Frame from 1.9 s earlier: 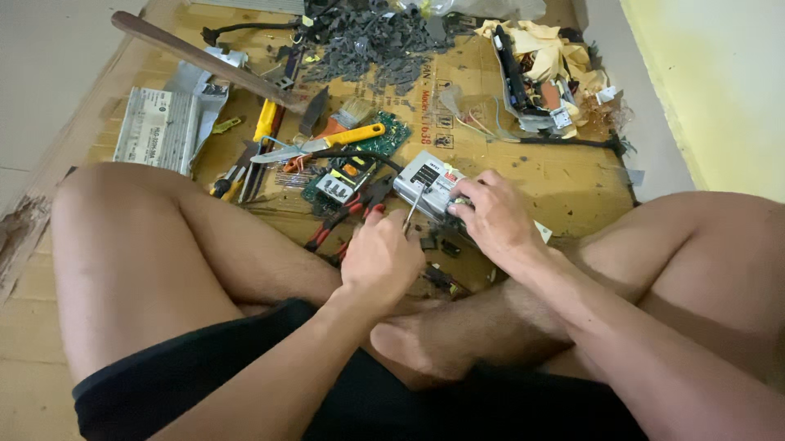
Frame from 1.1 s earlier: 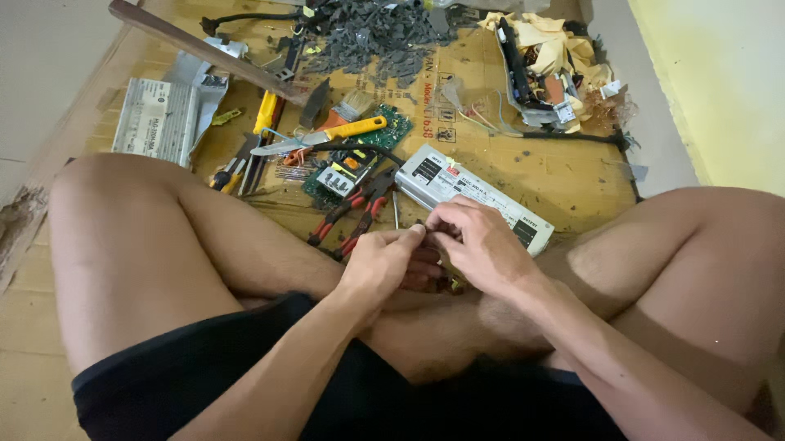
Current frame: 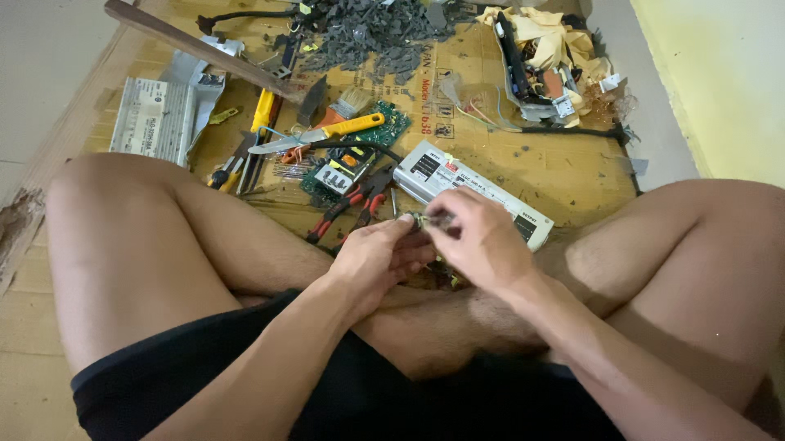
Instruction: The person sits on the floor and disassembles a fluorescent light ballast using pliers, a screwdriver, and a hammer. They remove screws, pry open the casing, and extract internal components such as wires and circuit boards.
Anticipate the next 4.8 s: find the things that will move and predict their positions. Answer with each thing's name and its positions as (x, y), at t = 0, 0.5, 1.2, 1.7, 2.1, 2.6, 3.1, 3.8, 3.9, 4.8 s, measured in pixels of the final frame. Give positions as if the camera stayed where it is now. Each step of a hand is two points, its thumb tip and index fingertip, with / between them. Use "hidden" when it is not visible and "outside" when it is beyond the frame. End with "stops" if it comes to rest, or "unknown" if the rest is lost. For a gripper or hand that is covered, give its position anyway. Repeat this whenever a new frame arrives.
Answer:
small dark circuit board piece: (421, 220) (423, 225) (421, 227) (419, 220) (420, 221) (423, 222) (427, 225) (418, 230) (418, 226) (469, 179)
small yellow-taped transformer: (424, 220) (426, 223) (429, 227) (426, 220) (427, 222) (429, 224) (425, 223) (421, 222) (419, 221) (462, 178)
left hand: (412, 215)/(422, 223) (426, 226)/(431, 239) (413, 231)/(416, 226) (413, 232)/(415, 221) (414, 232)/(413, 226) (415, 231)/(414, 227) (429, 222)/(430, 230) (428, 229)/(434, 230) (418, 226)/(423, 228) (369, 229)/(351, 203)
right hand: (436, 225)/(425, 216) (445, 240)/(432, 232) (491, 199)/(482, 181) (467, 216)/(452, 208) (449, 225)/(449, 220) (464, 222)/(449, 206) (436, 206)/(435, 223) (433, 211)/(432, 231) (436, 208)/(433, 225) (465, 184)/(460, 188)

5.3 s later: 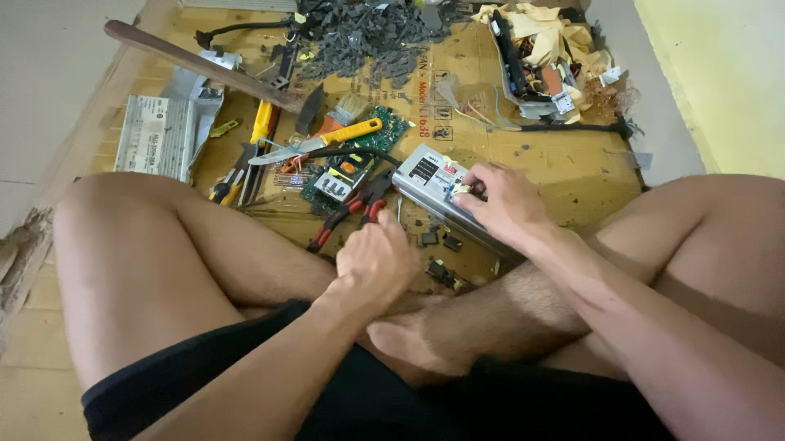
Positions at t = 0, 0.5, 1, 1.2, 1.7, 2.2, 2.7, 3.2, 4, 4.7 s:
screwdriver with amber handle: (397, 227) (434, 214) (441, 208) (440, 206) (439, 201) (391, 217) (423, 188) hidden hidden hidden
left hand: (400, 244)/(379, 218) (428, 215)/(426, 228) (429, 221)/(422, 227) (432, 218)/(435, 234) (435, 213)/(437, 217) (390, 220)/(402, 218) (407, 195)/(420, 199) (421, 175)/(420, 184) (424, 192)/(429, 198) (438, 168)/(429, 173)
right hand: (457, 200)/(466, 190) (464, 200)/(467, 189) (457, 204)/(467, 188) (458, 204)/(470, 187) (460, 205)/(473, 187) (464, 199)/(468, 180) (462, 195)/(456, 191) (460, 192)/(461, 204) (469, 190)/(458, 200) (465, 181)/(463, 203)

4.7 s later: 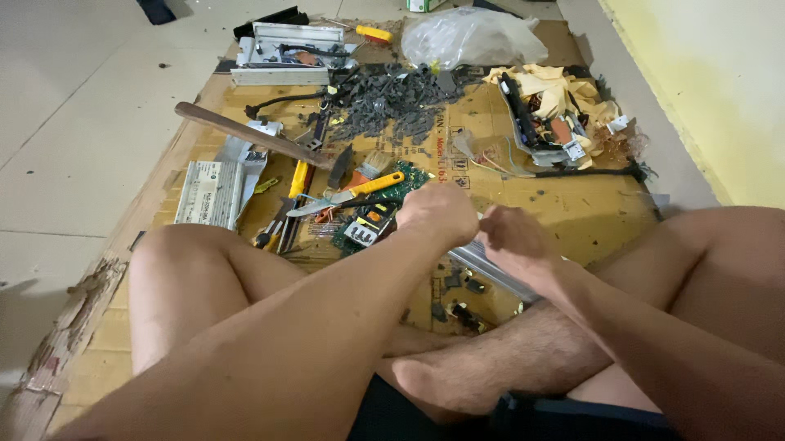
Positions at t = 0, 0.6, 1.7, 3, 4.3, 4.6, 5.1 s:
small dark circuit board piece: hidden hidden (471, 220) (478, 216) (470, 242) (474, 235) (481, 238)
small yellow-taped transformer: hidden hidden (467, 219) (468, 211) (431, 256) (439, 270) (438, 268)
left hand: (454, 218)/(447, 222) (468, 226)/(464, 232) (441, 228)/(443, 216) (462, 232)/(460, 237) (435, 263)/(436, 260) (447, 278)/(440, 267) (449, 279)/(444, 256)
right hand: (482, 228)/(481, 248) (479, 229)/(480, 239) (488, 226)/(488, 245) (488, 223)/(481, 229) (475, 238)/(472, 243) (481, 230)/(476, 230) (456, 264)/(450, 252)

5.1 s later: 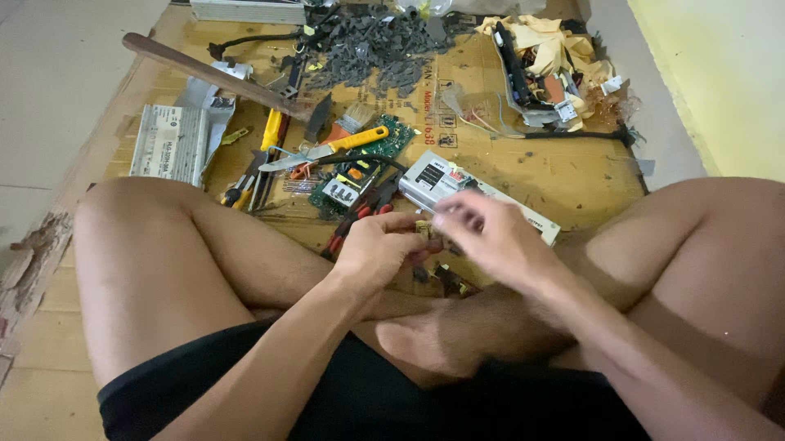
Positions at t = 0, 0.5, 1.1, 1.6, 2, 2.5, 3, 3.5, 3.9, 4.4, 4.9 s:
small yellow-taped transformer: (424, 228) (441, 230) (455, 223) (438, 217) (436, 225) (441, 217) (431, 222) (429, 235) (435, 222) (440, 223) (432, 222)
left hand: (436, 239)/(432, 216) (438, 243)/(442, 230) (450, 228)/(454, 222) (441, 213)/(438, 214) (433, 221)/(435, 218) (441, 213)/(438, 212) (436, 221)/(428, 215) (423, 231)/(426, 223) (443, 233)/(426, 221) (433, 228)/(434, 229) (429, 219)/(430, 218)
right hand: (445, 223)/(438, 210) (453, 224)/(446, 232) (439, 223)/(440, 229) (447, 219)/(443, 217) (447, 219)/(436, 225) (448, 210)/(437, 216) (440, 226)/(430, 228) (432, 228)/(427, 237) (448, 227)/(439, 240) (452, 219)/(437, 229) (433, 227)/(434, 226)

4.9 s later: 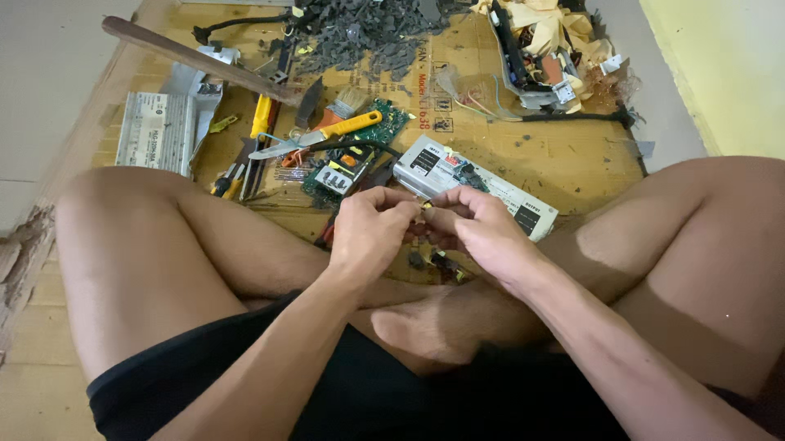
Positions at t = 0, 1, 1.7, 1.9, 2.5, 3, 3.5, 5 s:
left hand: (421, 204)/(422, 203) (428, 190)/(436, 197) (418, 201)/(416, 205) (414, 206)/(417, 212) (413, 207)/(419, 213) (435, 207)/(428, 212) (421, 205)/(424, 202) (432, 200)/(432, 208)
right hand: (425, 212)/(426, 211) (446, 196)/(438, 217) (422, 211)/(422, 225) (422, 215)/(418, 229) (421, 213)/(419, 228) (421, 215)/(418, 230) (432, 208)/(418, 216) (445, 203)/(436, 219)

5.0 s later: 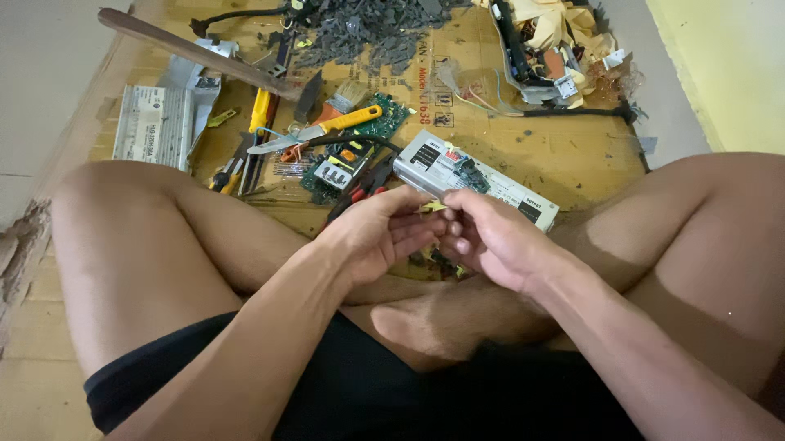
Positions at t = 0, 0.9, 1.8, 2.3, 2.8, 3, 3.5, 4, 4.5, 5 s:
small yellow-taped transformer: (430, 207) (448, 195) (431, 172) (403, 166) (427, 195) (433, 198) (418, 190) (430, 198) (443, 206) (420, 193)
strip of yellow tape: (437, 206) (476, 169) (460, 171) (445, 159) (437, 206) (439, 207) (443, 212) (448, 218) (452, 223) (446, 202)
left hand: (432, 195)/(432, 204) (441, 199)/(456, 199) (433, 164)/(425, 165) (412, 140)/(405, 156) (430, 173)/(432, 186) (442, 182)/(439, 189) (430, 187)/(421, 182) (426, 188)/(426, 187) (439, 202)/(443, 195) (413, 187)/(416, 194)
right hand: (445, 199)/(436, 215) (498, 167)/(501, 177) (476, 161)/(484, 174) (490, 143)/(487, 161) (462, 181)/(435, 184) (460, 190)/(433, 190) (424, 194)/(434, 186) (439, 211)/(431, 214) (469, 189)/(465, 207) (464, 201)/(460, 224)

